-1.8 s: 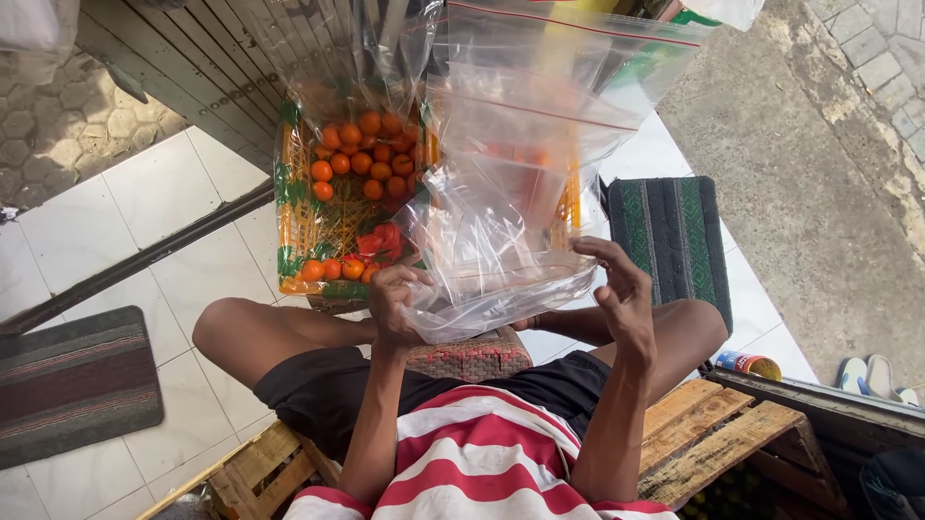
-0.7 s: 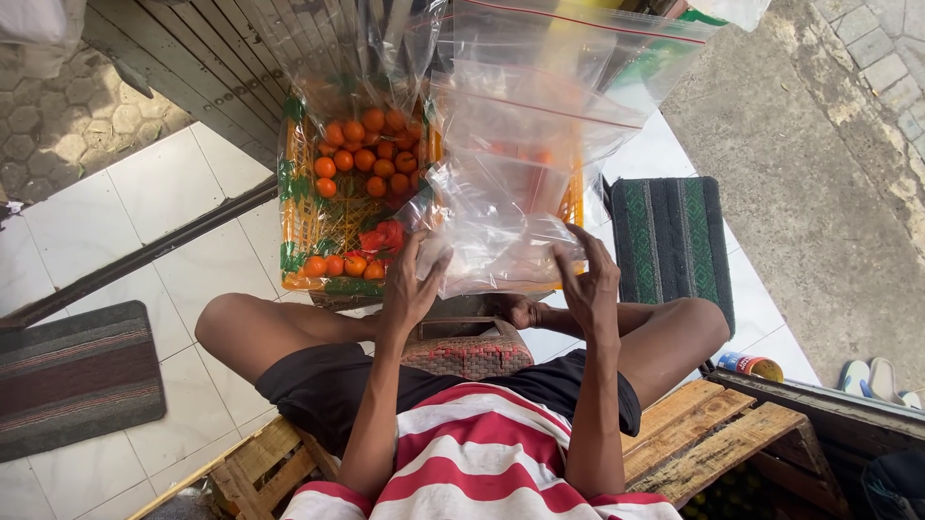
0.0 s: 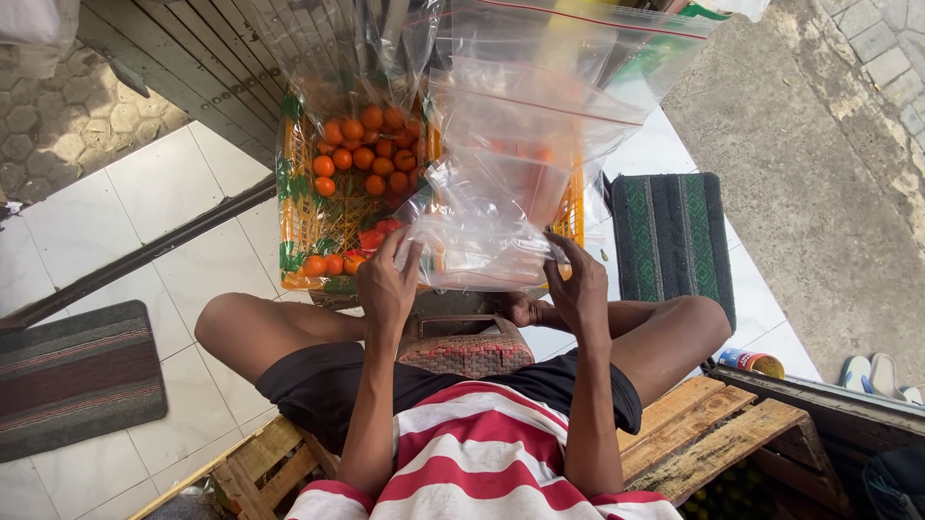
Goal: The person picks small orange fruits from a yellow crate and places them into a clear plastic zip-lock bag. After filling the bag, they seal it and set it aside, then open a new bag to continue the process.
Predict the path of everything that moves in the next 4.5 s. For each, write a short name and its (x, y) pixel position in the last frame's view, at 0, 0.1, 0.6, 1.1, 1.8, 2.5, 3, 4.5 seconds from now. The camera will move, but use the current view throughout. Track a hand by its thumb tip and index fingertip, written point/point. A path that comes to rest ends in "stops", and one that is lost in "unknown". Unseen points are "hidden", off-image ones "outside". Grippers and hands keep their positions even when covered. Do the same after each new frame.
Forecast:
clear plastic zip-lock bag: (481, 248) (484, 244) (490, 255) (487, 276) (483, 259) (490, 254) (483, 257) (506, 234)
left hand: (420, 239)/(410, 229) (425, 240)/(414, 232) (419, 240)/(427, 265) (410, 242)/(421, 252) (396, 244)/(404, 234) (426, 265)/(422, 270) (387, 224)/(404, 252) (426, 220)/(419, 214)
right hand: (549, 259)/(542, 233) (551, 249)/(551, 229) (562, 248)/(553, 252) (566, 246)/(544, 249) (569, 249)/(561, 246) (557, 247)/(551, 246) (565, 260)/(550, 256) (578, 225)/(582, 222)

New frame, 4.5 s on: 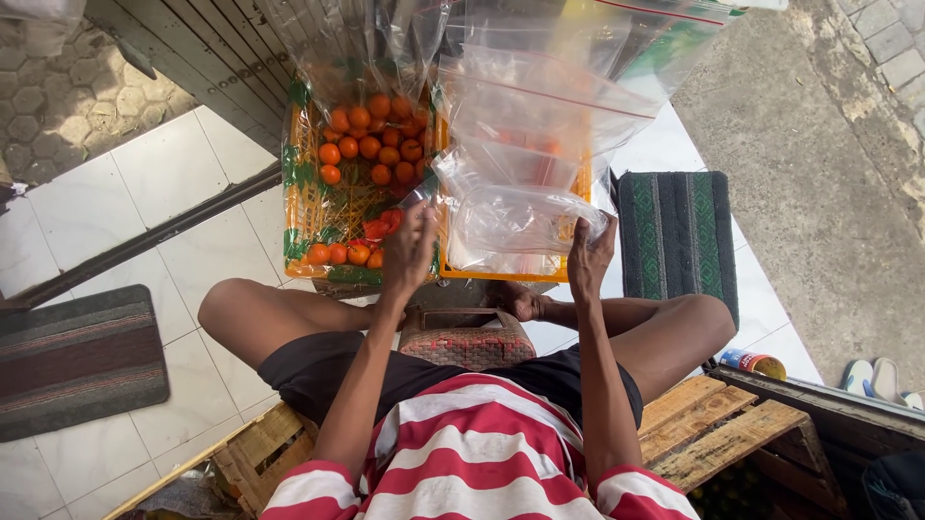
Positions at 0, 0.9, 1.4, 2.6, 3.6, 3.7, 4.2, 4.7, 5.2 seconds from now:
small orange fruit: (318, 254) hidden hidden (371, 220) (385, 200) (405, 199) (487, 231) stops
left hand: (434, 208)/(426, 203) (328, 249)/(345, 226) (321, 262)/(329, 247) (378, 230)/(371, 205) (376, 193)/(378, 180) (400, 202)/(405, 187) (495, 247)/(488, 216) (486, 233)/(491, 212) (483, 236)/(475, 220)
right hand: (586, 217)/(590, 214) (567, 218)/(575, 224) (573, 219)/(578, 223) (575, 221)/(576, 229) (575, 219)/(577, 228) (573, 219)/(576, 228) (574, 219)/(578, 229) (566, 220)/(571, 231) (564, 220)/(570, 239)

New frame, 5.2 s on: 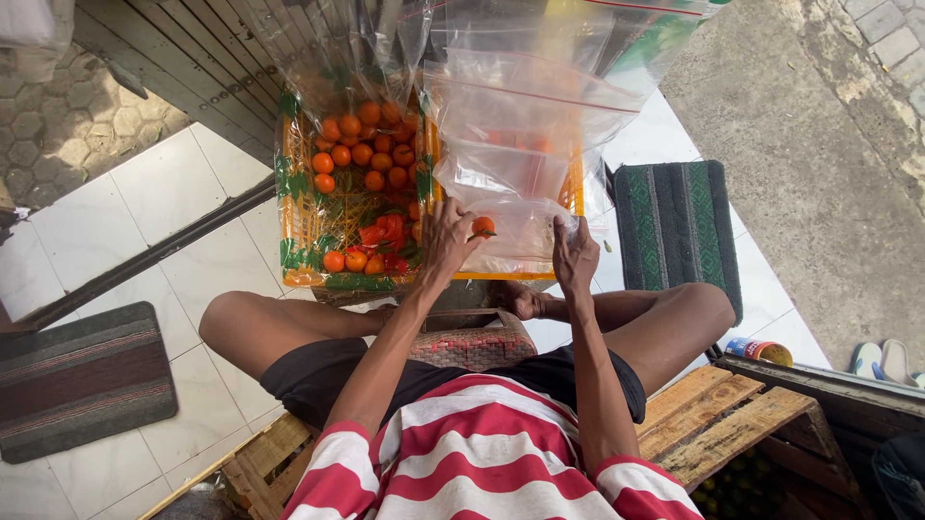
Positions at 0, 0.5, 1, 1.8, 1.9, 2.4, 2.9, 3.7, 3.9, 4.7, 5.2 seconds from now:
small orange fruit: (483, 227) (467, 240) stops
small orange fruit: (334, 261) (334, 261) (334, 261) (334, 261) (334, 261) (334, 261) (334, 261) (337, 261) (338, 261) (405, 214) (475, 230)
left hand: (479, 237)/(470, 221) (474, 233)/(470, 236) (467, 231)/(473, 224) (485, 238)/(477, 239) (482, 241)/(476, 239) (476, 237)/(473, 236) (463, 232)/(463, 224) (326, 267)/(337, 254) (328, 266)/(335, 250) (419, 233)/(408, 199) (480, 246)/(467, 214)
right hand: (557, 218)/(565, 236) (575, 210)/(568, 233) (571, 209)/(568, 233) (557, 216)/(569, 214) (561, 217)/(575, 209) (566, 220)/(573, 211) (560, 221)/(568, 214) stops

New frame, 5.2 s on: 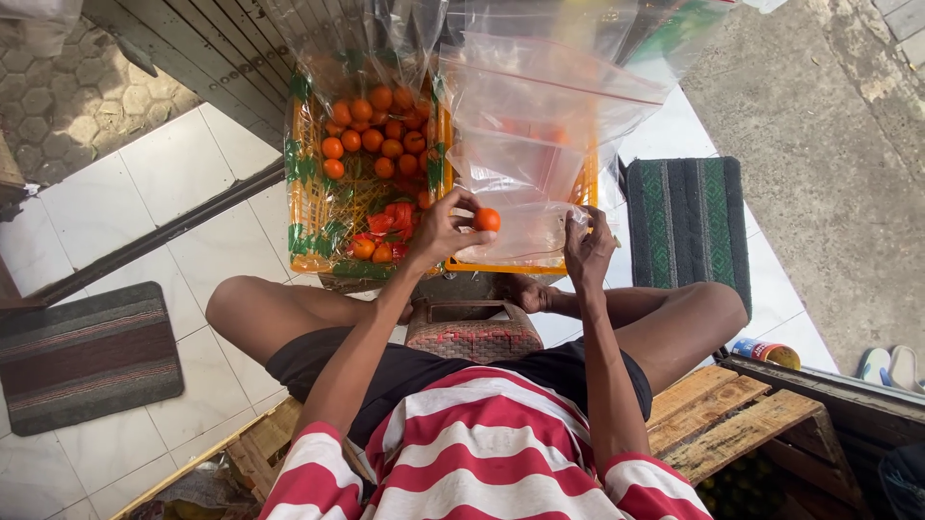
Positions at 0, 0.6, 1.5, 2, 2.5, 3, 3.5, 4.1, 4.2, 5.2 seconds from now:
small orange fruit: (487, 221) (504, 233) (504, 224) stops
small orange fruit: (363, 247) (363, 247) (363, 247) (363, 247) (363, 242) (492, 217) (525, 223) stops
small orange fruit: (382, 253) (382, 253) (382, 253) (382, 253) (382, 253) (382, 253) (382, 253) (382, 253) (382, 253) (379, 217)
left hand: (491, 237)/(479, 204) (502, 245)/(508, 223) (495, 232)/(504, 220) (364, 242)/(359, 232) (359, 249)/(351, 247) (495, 231)/(484, 216) (528, 237)/(521, 217) (512, 224)/(511, 207) (447, 188)/(443, 180) (385, 232)/(380, 207)

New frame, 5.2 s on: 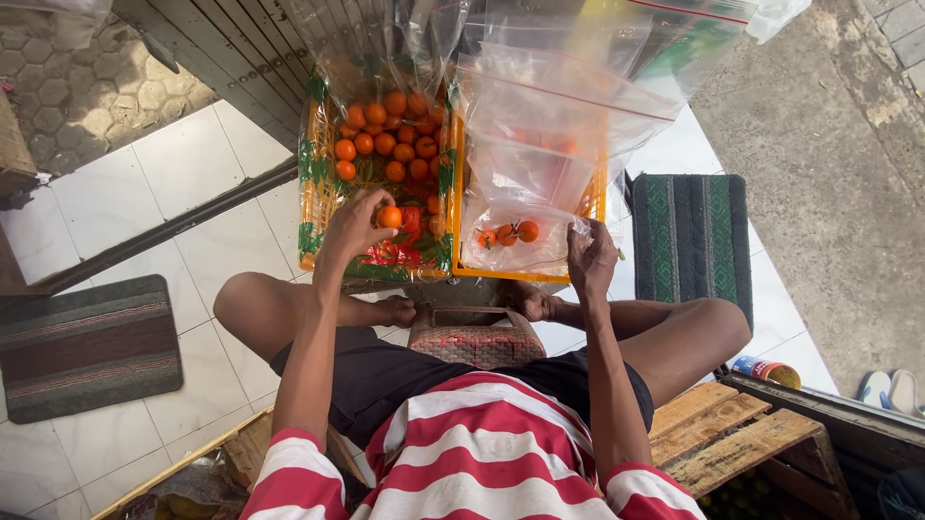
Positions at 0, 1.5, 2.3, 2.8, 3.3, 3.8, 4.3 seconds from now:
small orange fruit: (389, 218) (549, 234) stops
small orange fruit: (435, 225) (435, 225) (427, 223) (422, 220) (456, 200) (548, 225) (557, 225)
left hand: (393, 233)/(390, 209) (541, 243)/(544, 229) (433, 237)/(432, 212) (424, 231)/(424, 208) (465, 217)/(450, 189) (549, 240)/(549, 215) (563, 238)/(554, 221)

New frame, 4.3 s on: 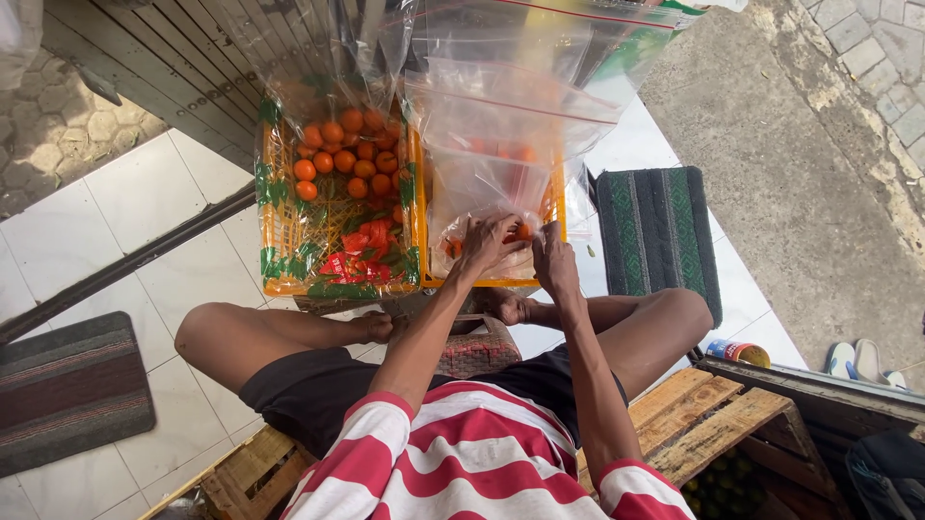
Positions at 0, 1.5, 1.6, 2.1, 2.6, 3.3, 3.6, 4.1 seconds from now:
clear plastic zip-lock bag: (496, 248) (498, 251) (494, 251) (492, 249) (495, 245) (498, 254) (498, 260) (494, 269)
small orange fruit: (454, 248) hidden hidden (448, 248) (448, 249) (445, 245) (446, 258) (440, 267)
small orange fruit: (470, 243) (470, 243) (470, 243) (465, 247) (470, 245) (469, 250) (467, 261) (462, 267)
small orange fruit: (491, 239) (491, 239) (491, 239) (488, 246) (494, 245) (494, 254) (493, 263) (487, 266)
small orange fruit: (511, 242) (511, 242) (511, 242) (509, 249) (517, 244) (519, 254) (516, 264) (511, 268)
small orange fruit: (523, 230) (525, 246) (525, 246) (526, 244) (533, 237) (539, 249) (535, 259) (532, 268)
left hand: (530, 242)/(521, 227) (504, 240)/(501, 243) (461, 227)/(461, 220) (440, 245)/(439, 241) (439, 244)/(436, 243) (437, 238)/(425, 235) (448, 246)/(440, 239) (430, 261)/(431, 257)
right hand: (533, 236)/(540, 235) (536, 252)/(541, 231) (537, 252)/(542, 232) (537, 250)/(543, 241) (552, 240)/(557, 231) (561, 256)/(559, 253) (557, 257)/(553, 262) (555, 273)/(547, 274)

